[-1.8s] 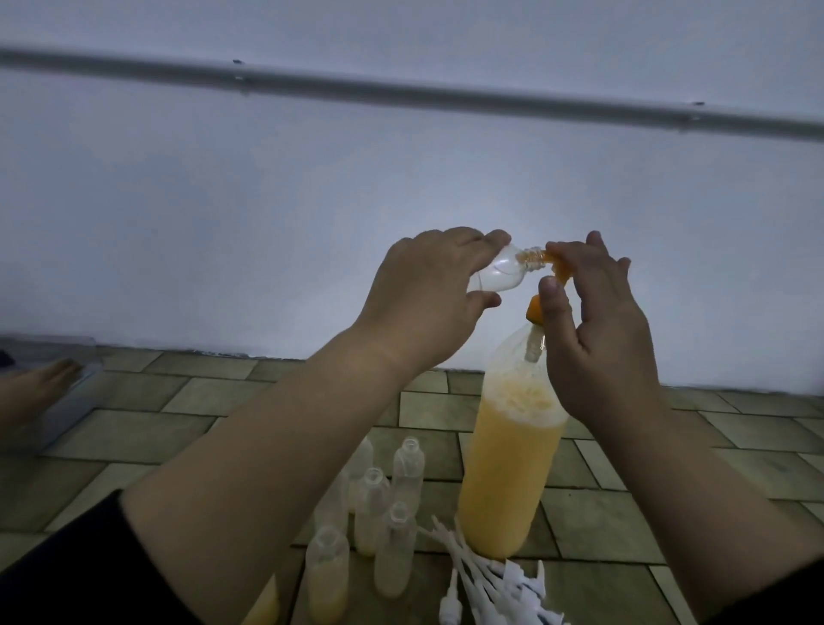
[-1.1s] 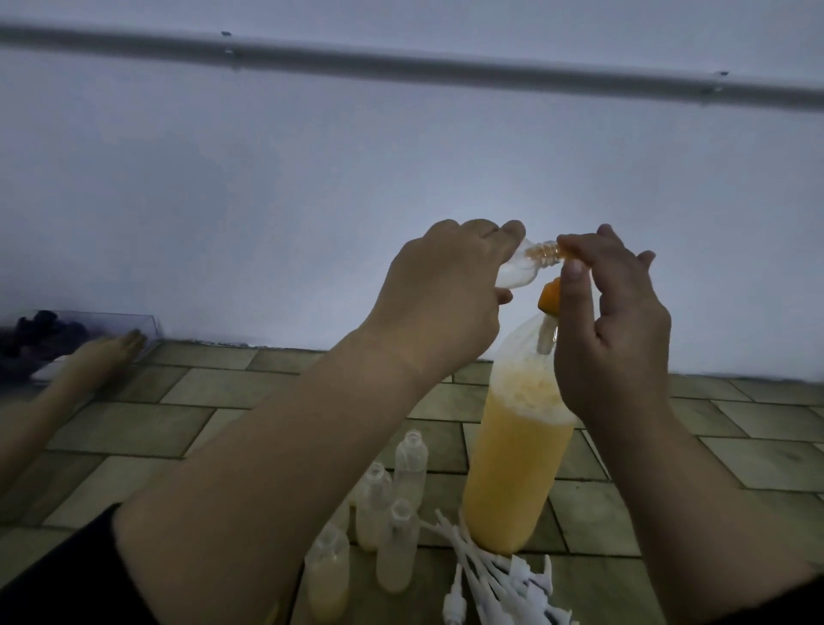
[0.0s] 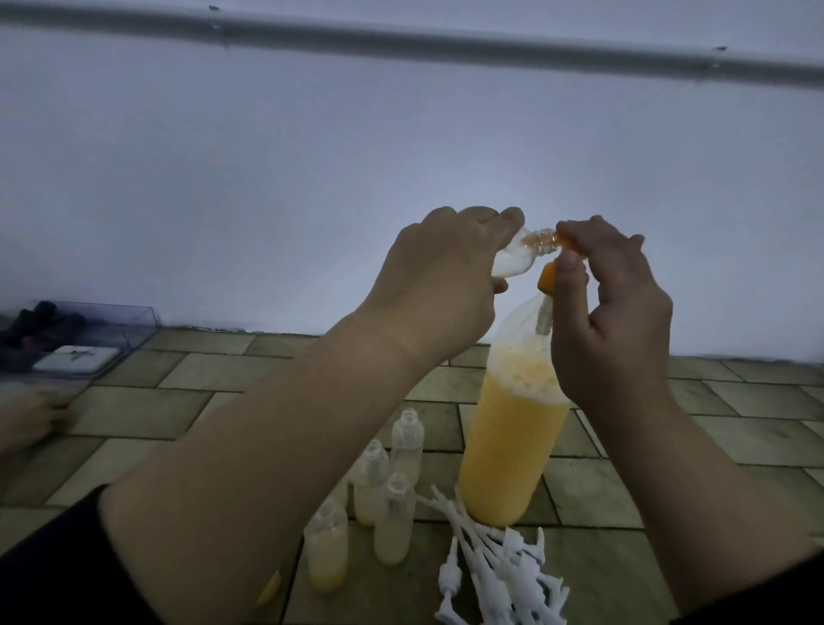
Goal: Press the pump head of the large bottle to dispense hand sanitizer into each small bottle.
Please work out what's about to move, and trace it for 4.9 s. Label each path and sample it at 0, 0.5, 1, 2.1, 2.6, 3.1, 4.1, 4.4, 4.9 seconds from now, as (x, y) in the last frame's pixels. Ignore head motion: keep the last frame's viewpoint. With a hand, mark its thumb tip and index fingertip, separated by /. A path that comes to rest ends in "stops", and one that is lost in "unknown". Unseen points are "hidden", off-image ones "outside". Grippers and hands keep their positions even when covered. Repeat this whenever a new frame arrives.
orange pump head: (566, 241) (568, 237) (560, 228) (565, 241) (569, 243) (569, 247) (561, 245) (562, 217) (565, 218)
small clear plastic bottle: (509, 256) (509, 253) (505, 247) (510, 259) (514, 262) (515, 267) (508, 266) (496, 249) (259, 373)
left hand: (498, 272)/(522, 204) (502, 268)/(522, 195) (506, 261)/(519, 190) (504, 276)/(522, 219) (510, 279)/(523, 219) (515, 279)/(530, 210) (504, 272)/(518, 218) (507, 259)/(514, 201) (322, 347)/(310, 304)
right hand: (576, 250)/(560, 227) (565, 250)/(562, 227) (575, 237)/(558, 215) (586, 247)/(561, 227) (583, 249)/(560, 227) (579, 258)/(564, 231) (565, 258)/(559, 229) (576, 225)/(563, 200) (558, 234)/(571, 184)

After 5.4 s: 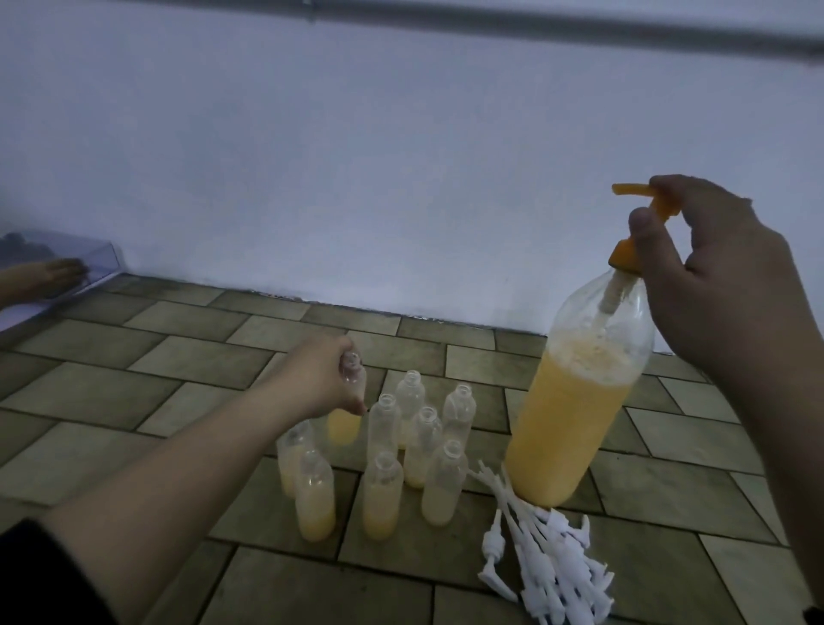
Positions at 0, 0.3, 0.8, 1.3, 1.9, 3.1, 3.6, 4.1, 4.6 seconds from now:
orange pump head: (654, 197) (658, 198) (657, 197) (652, 194) (655, 192) (651, 216) (653, 210) (662, 205) (672, 211)
small clear plastic bottle: (346, 399) (350, 433) (353, 448) stops
small clear plastic bottle: (384, 429) (384, 429) (386, 422) (376, 406) (549, 262) (591, 224) (592, 221) (605, 215) (619, 218)
left hand: (371, 413)/(361, 371) (358, 441)/(367, 398) (388, 446)/(401, 385) (386, 405)/(390, 370) (535, 212)/(539, 229) (591, 251)/(590, 197) (593, 251)/(593, 199) (605, 241)/(605, 181) (618, 242)/(622, 175)
right hand: (646, 207)/(654, 175) (653, 210)/(657, 177) (649, 213)/(658, 178) (644, 213)/(649, 176) (643, 214)/(649, 175) (647, 227)/(639, 197) (669, 213)/(642, 196) (667, 217)/(654, 190) (678, 216)/(668, 194)

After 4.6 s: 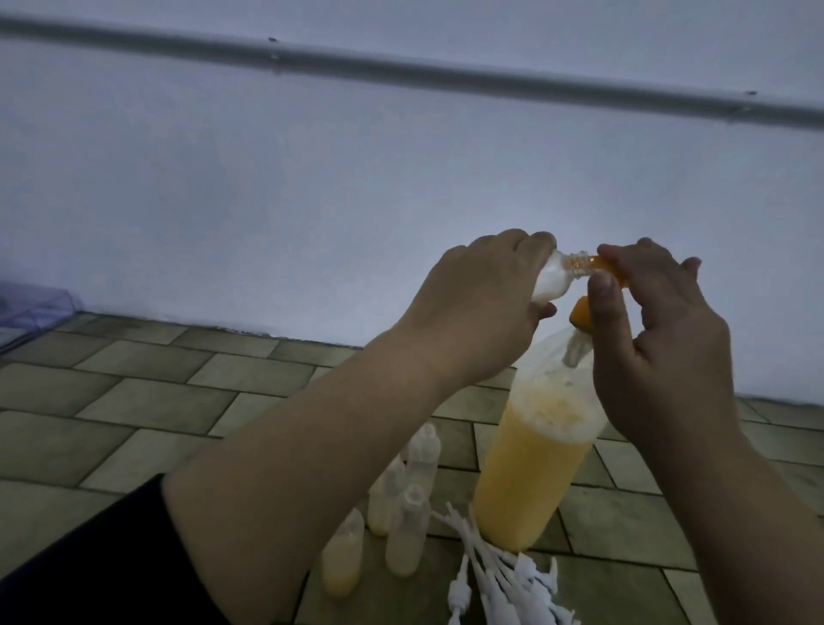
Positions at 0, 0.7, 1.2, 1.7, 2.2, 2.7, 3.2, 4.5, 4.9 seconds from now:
orange pump head: (603, 265) (589, 272) (590, 274) (588, 275) (590, 273) (597, 272) (592, 248) (582, 247) (580, 247)
small clear plastic bottle: (547, 278) (539, 285) (540, 286) (539, 287) (539, 285) (541, 286) (324, 343) (336, 487) (336, 487)
left hand: (558, 292)/(558, 230) (549, 300)/(547, 245) (549, 299)/(548, 239) (548, 303)/(549, 238) (549, 301)/(550, 238) (553, 298)/(554, 245) (363, 324)/(353, 292) (353, 452)/(350, 420) (369, 462)/(386, 414)
right hand: (604, 273)/(601, 247) (591, 278)/(588, 256) (589, 278)/(587, 260) (586, 282)/(585, 262) (594, 281)/(587, 256) (594, 281)/(590, 254) (603, 254)/(596, 227) (600, 250)/(594, 228) (596, 247)/(590, 226)

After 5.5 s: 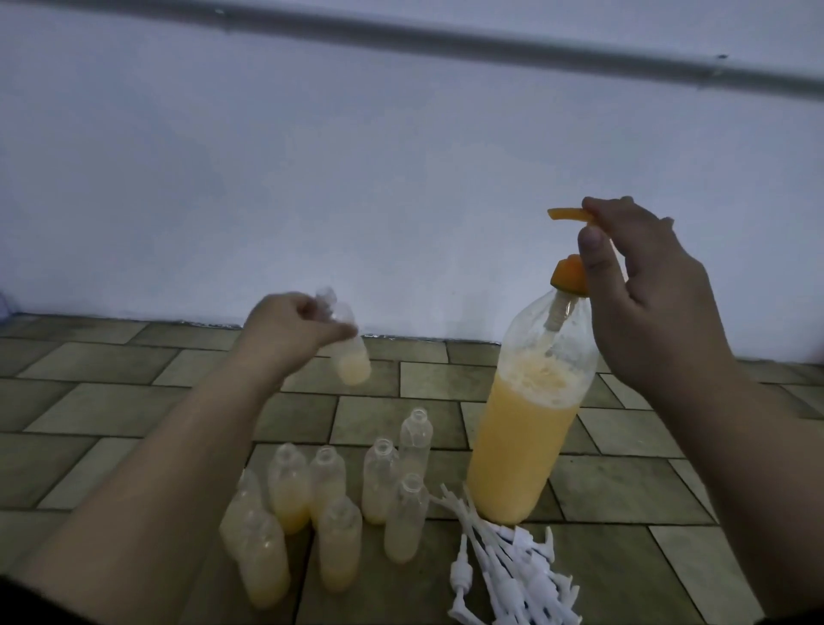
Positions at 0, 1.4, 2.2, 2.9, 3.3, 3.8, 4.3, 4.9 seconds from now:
orange pump head: (581, 215) (586, 225) (591, 244) (605, 226) (588, 234) (599, 228) (597, 225) (588, 237)
small clear plastic bottle: (345, 339) (531, 237) (542, 257) (551, 242) (545, 254) (553, 248) (553, 244) (543, 260)
left hand: (356, 325)/(336, 313) (550, 254)/(537, 202) (556, 273)/(549, 214) (558, 261)/(550, 209) (551, 272)/(540, 223) (559, 264)/(551, 203) (560, 262)/(551, 205) (553, 277)/(545, 223)
right hand: (598, 225)/(586, 199) (590, 237)/(573, 208) (598, 253)/(582, 232) (648, 219)/(595, 205) (611, 232)/(579, 221) (631, 229)/(592, 213) (633, 232)/(599, 207) (612, 245)/(584, 227)

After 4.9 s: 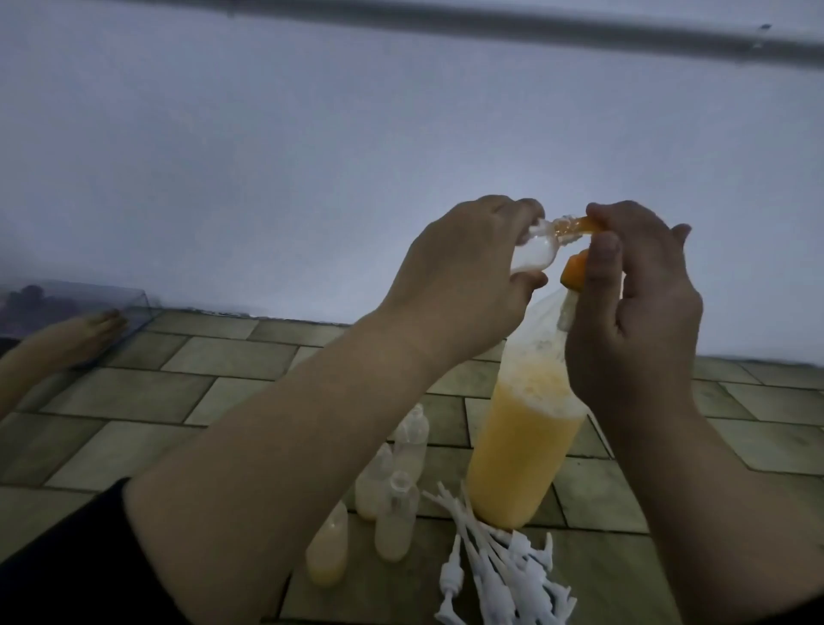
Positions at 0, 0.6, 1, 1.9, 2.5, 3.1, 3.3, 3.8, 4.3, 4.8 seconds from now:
orange pump head: (590, 225) (582, 231) (586, 238) (587, 202) (585, 201) (584, 199) (588, 200) (592, 201) (602, 208) (604, 215)
small clear plastic bottle: (530, 250) (525, 252) (529, 263) (326, 394) (320, 407) (314, 421) (312, 426) hidden hidden hidden
small clear plastic bottle: (373, 485) (373, 485) (373, 485) (373, 485) (373, 485) (366, 479) (361, 379) (507, 248) (532, 222) (543, 229)
left hand: (551, 270)/(545, 210) (546, 272)/(540, 212) (554, 275)/(546, 212) (359, 387)/(340, 364) (348, 429)/(353, 392) (387, 468)/(401, 428) (377, 371)/(376, 336) (533, 260)/(511, 234) (543, 243)/(532, 194) (554, 252)/(538, 195)
right hand: (614, 235)/(588, 215) (606, 234)/(584, 217) (610, 246)/(586, 228) (610, 202)/(592, 187) (611, 203)/(587, 187) (613, 198)/(588, 189) (612, 206)/(589, 184) (610, 217)/(590, 186) (602, 227)/(591, 191) (610, 228)/(596, 201)

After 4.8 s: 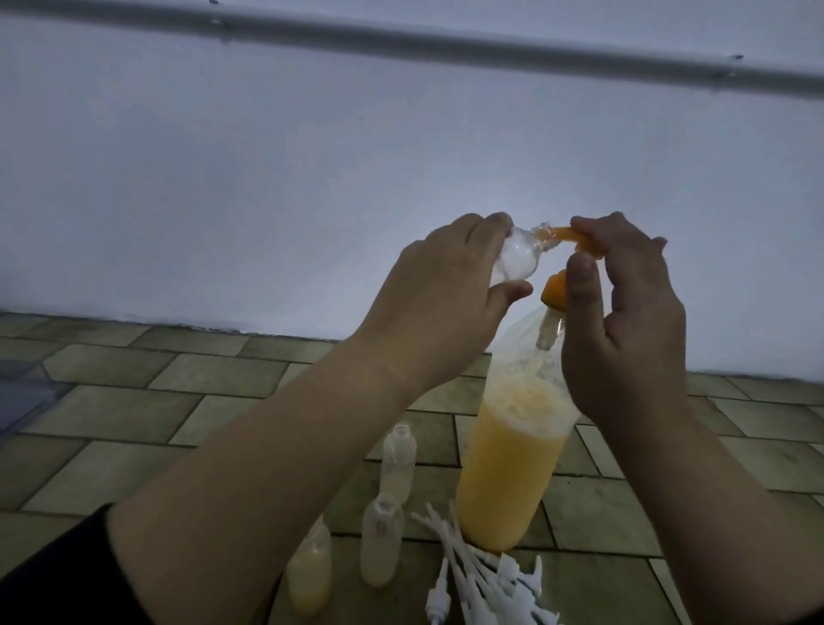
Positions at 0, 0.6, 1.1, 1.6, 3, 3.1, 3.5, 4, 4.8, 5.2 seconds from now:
orange pump head: (579, 240) (553, 254) (557, 251) (565, 246) (575, 235) (575, 243) (578, 242) (576, 233) (572, 229) (569, 228)
small clear plastic bottle: (515, 256) (502, 273) (506, 269) (509, 263) (519, 254) (521, 265) (520, 263) (448, 274) (349, 480) (349, 491)
left hand: (532, 276)/(517, 219) (518, 284)/(508, 221) (520, 280)/(511, 213) (525, 278)/(516, 213) (528, 270)/(528, 219) (533, 277)/(533, 225) (535, 274)/(533, 220) (476, 298)/(463, 249) (360, 479)/(371, 434) (416, 469)/(406, 417)
right hand: (584, 253)/(573, 225) (570, 261)/(548, 243) (584, 252)/(555, 235) (606, 245)/(559, 232) (609, 235)/(566, 229) (601, 252)/(571, 236) (615, 243)/(571, 231) (615, 220)/(565, 222) (605, 222)/(560, 215) (593, 231)/(567, 211)

